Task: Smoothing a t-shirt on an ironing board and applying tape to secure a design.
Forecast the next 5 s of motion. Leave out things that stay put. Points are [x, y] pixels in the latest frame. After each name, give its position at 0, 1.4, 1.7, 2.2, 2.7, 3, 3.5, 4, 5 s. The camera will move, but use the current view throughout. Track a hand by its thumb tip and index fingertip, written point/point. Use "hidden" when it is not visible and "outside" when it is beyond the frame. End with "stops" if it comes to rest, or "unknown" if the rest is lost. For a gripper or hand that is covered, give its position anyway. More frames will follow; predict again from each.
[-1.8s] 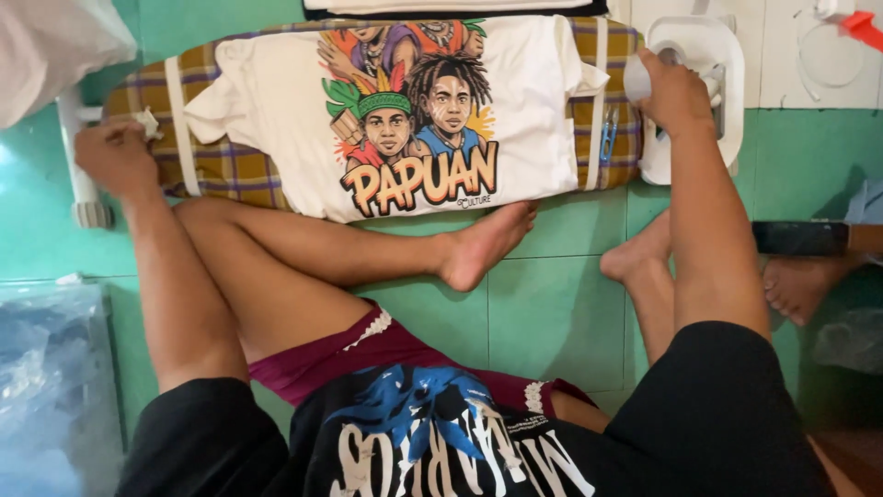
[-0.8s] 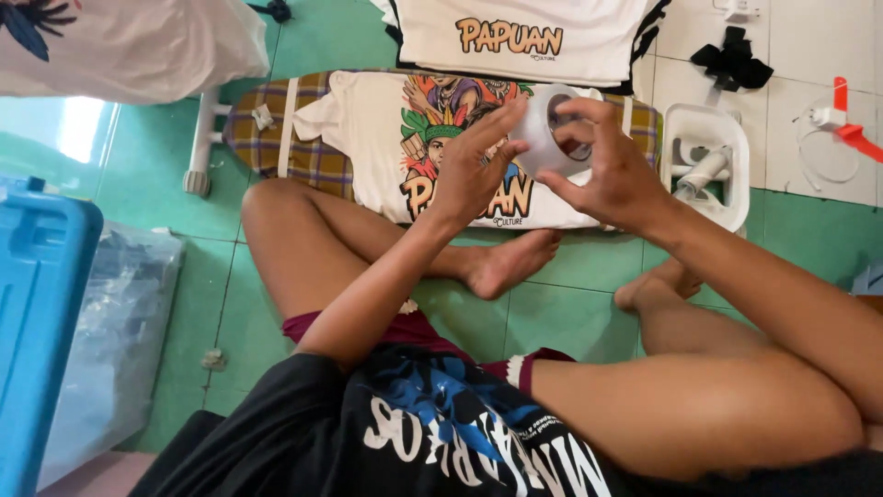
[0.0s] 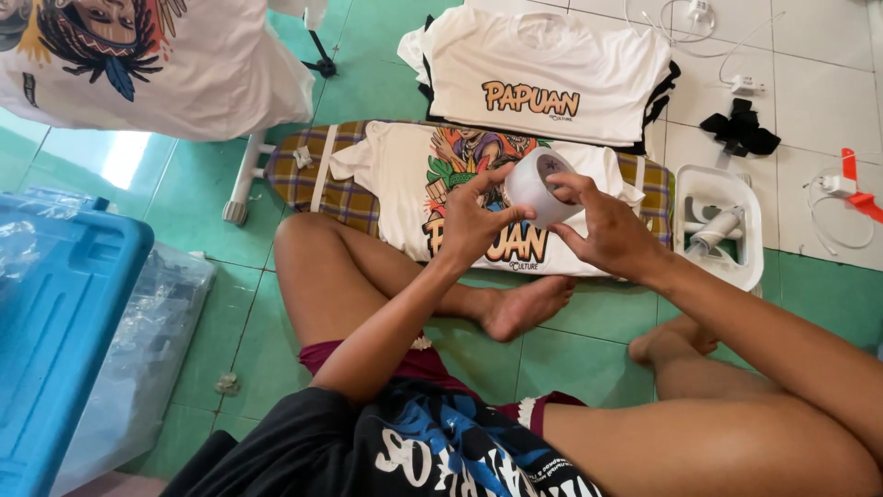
roll of clear tape: [544, 188] [538, 195] [539, 199] [539, 200] [533, 206] [533, 206] [540, 195] [535, 198] [545, 204]
left hand: [538, 214]/[512, 166] [533, 231]/[510, 168] [532, 232]/[511, 172] [532, 234]/[510, 176] [528, 238]/[500, 191] [528, 239]/[516, 175] [533, 229]/[506, 176] [540, 242]/[522, 161] [533, 202]/[509, 132]
right hand: [554, 229]/[551, 177] [549, 234]/[531, 189] [549, 239]/[534, 191] [549, 240]/[531, 195] [547, 244]/[529, 199] [547, 244]/[528, 200] [551, 234]/[531, 190] [547, 242]/[535, 173] [539, 251]/[557, 159]

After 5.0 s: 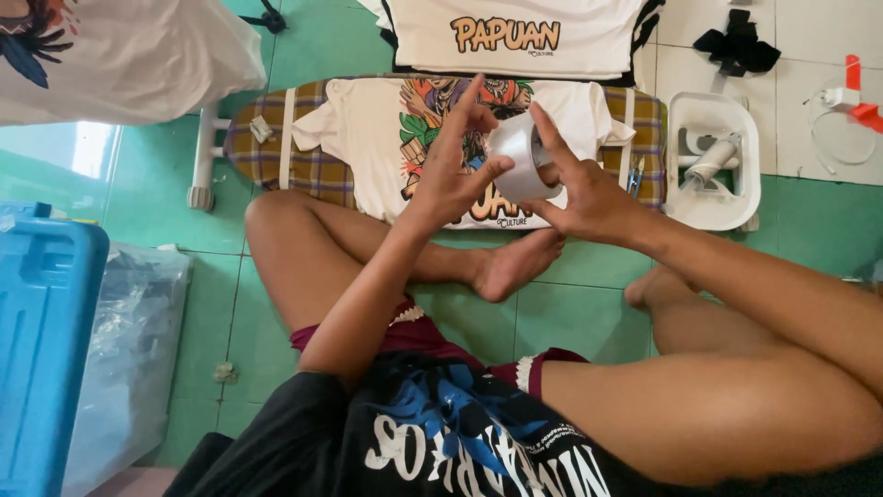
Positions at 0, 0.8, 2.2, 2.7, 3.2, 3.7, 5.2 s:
roll of clear tape: [524, 157] [532, 158] [430, 152] [418, 147] [410, 142] [421, 148] [430, 153]
small blue thread snips: [635, 178] [635, 178] [634, 177] [649, 171] [520, 103] [468, 131] [453, 167]
left hand: [510, 158]/[477, 78] [483, 135]/[479, 141] [422, 120]/[413, 129] [409, 104]/[408, 115] [417, 102]/[403, 111] [432, 106]/[418, 109] [432, 111]/[416, 123]
right hand: [522, 210]/[534, 104] [530, 196]/[536, 103] [641, 181]/[653, 175] [644, 174]/[652, 167] [535, 110]/[523, 104] [457, 145]/[453, 126] [414, 162]/[445, 181]

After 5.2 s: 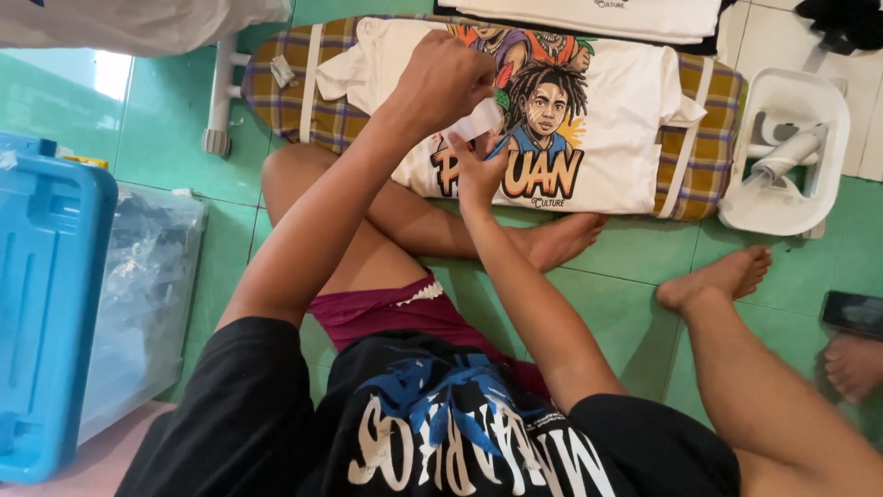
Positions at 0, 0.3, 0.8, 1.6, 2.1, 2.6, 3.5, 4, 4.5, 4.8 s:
roll of clear tape: [473, 124] [472, 121] [468, 144] [467, 146] [467, 149] [472, 167] [708, 173] [721, 176] stops
small blue thread snips: [498, 144] [501, 140] [496, 141] [489, 132] [480, 128] [493, 149] [733, 153] [711, 136] [687, 115] [687, 115]
piece of clear tape: hidden hidden hidden hidden [466, 107] [457, 61] [457, 30] [451, 15] [458, 26] [465, 16]
left hand: [482, 76]/[462, 90] [495, 60]/[483, 68] [457, 79]/[449, 83] [460, 100]/[450, 102] [457, 101]/[452, 103] [451, 54]/[449, 63] [448, 24]/[445, 20] [453, 10]/outside [453, 17]/[453, 16] [450, 11]/[455, 1]
right hand: [454, 132]/[485, 156] [471, 134]/[490, 147] [473, 150]/[491, 149] [487, 139]/[503, 135] [470, 134]/[488, 129] [460, 160]/[484, 144] [723, 152]/[751, 159] [664, 104]/[686, 80] [450, 41]/[476, 16] [491, 24]/[488, 19]

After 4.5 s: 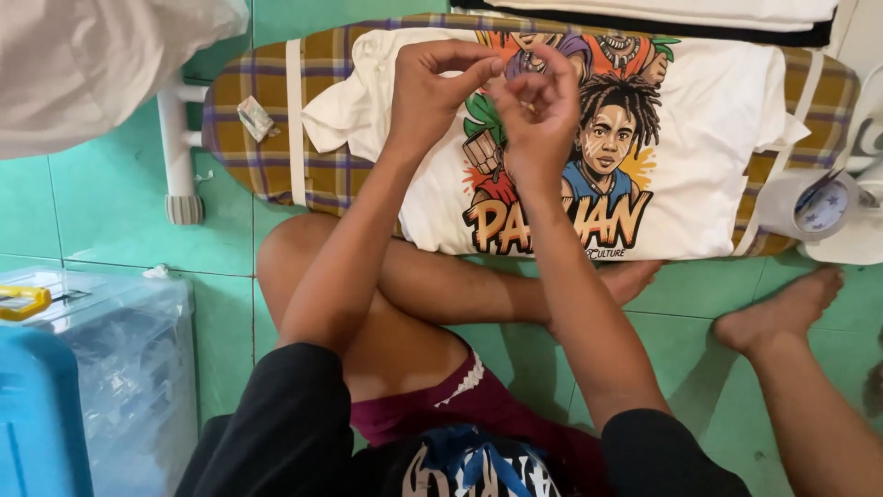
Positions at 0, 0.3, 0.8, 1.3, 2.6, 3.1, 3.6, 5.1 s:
piece of clear tape: [506, 69] [516, 54] [487, 103] [474, 79] [479, 78] [481, 53] [479, 71] [482, 85]
left hand: [501, 63]/[501, 59] [498, 56]/[502, 35] [467, 146]/[460, 31] [484, 105]/[438, 20] [472, 123]/[443, 23] [471, 123]/[442, 23] [470, 122]/[443, 22] [470, 126]/[454, 30]
right hand: [491, 84]/[530, 50] [549, 57]/[548, 54] [485, 98]/[495, 85] [472, 90]/[475, 79] [478, 84]/[489, 40] [491, 49]/[496, 7] [479, 77]/[488, 47] [476, 105]/[483, 44]

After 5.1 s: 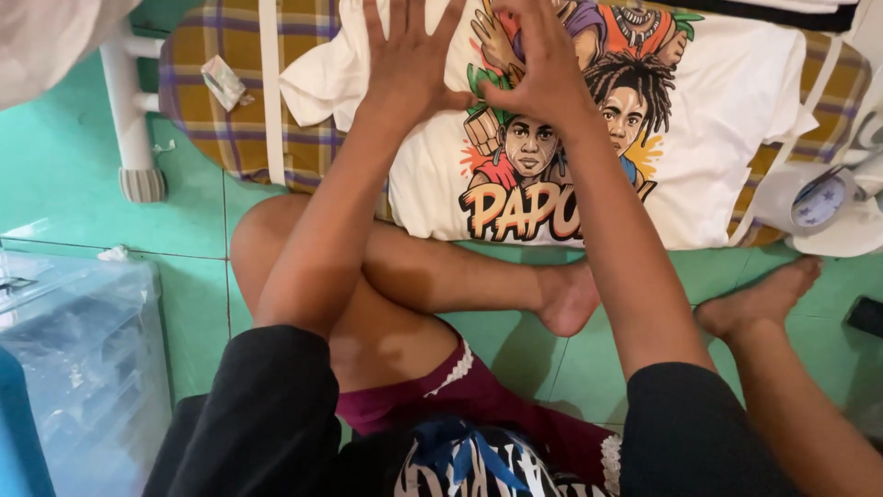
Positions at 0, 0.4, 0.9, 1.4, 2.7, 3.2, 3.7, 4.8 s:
piece of clear tape: [491, 58] [486, 44] [495, 84] [494, 62] [486, 50] [487, 33] [489, 25] hidden
left hand: [473, 103]/outside [471, 104]/outside [478, 125]/outside [489, 123]/outside [486, 130]/outside [484, 131]/outside [487, 129]/outside [497, 77]/outside
right hand: [482, 80]/[496, 10] [480, 32]/outside [495, 91]/[495, 87] [495, 59]/[505, 71] [485, 48]/[488, 53] [506, 18]/[508, 20] outside/[514, 15] unknown

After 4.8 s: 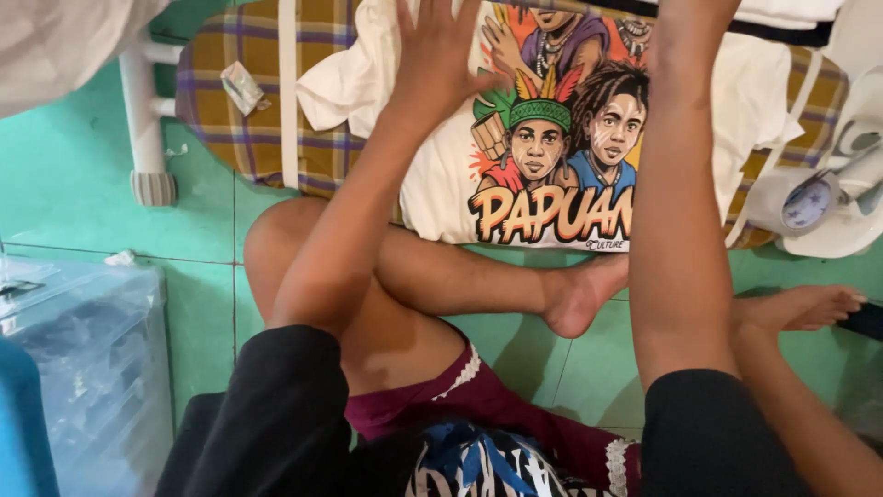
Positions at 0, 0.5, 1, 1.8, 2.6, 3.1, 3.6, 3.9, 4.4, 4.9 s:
piece of clear tape: hidden [509, 54] [514, 54] [589, 45] [532, 62] [538, 47] [529, 60] [530, 69] [549, 76] [525, 63]
left hand: [505, 82]/outside [519, 29]/[527, 45] [512, 35]/[519, 39] [512, 62]/[530, 26] [519, 73]/[506, 8] [506, 76]/[506, 6] [510, 81]/[517, 23] [508, 94]/[513, 21] [508, 96]/[510, 17] [507, 97]/[500, 9]

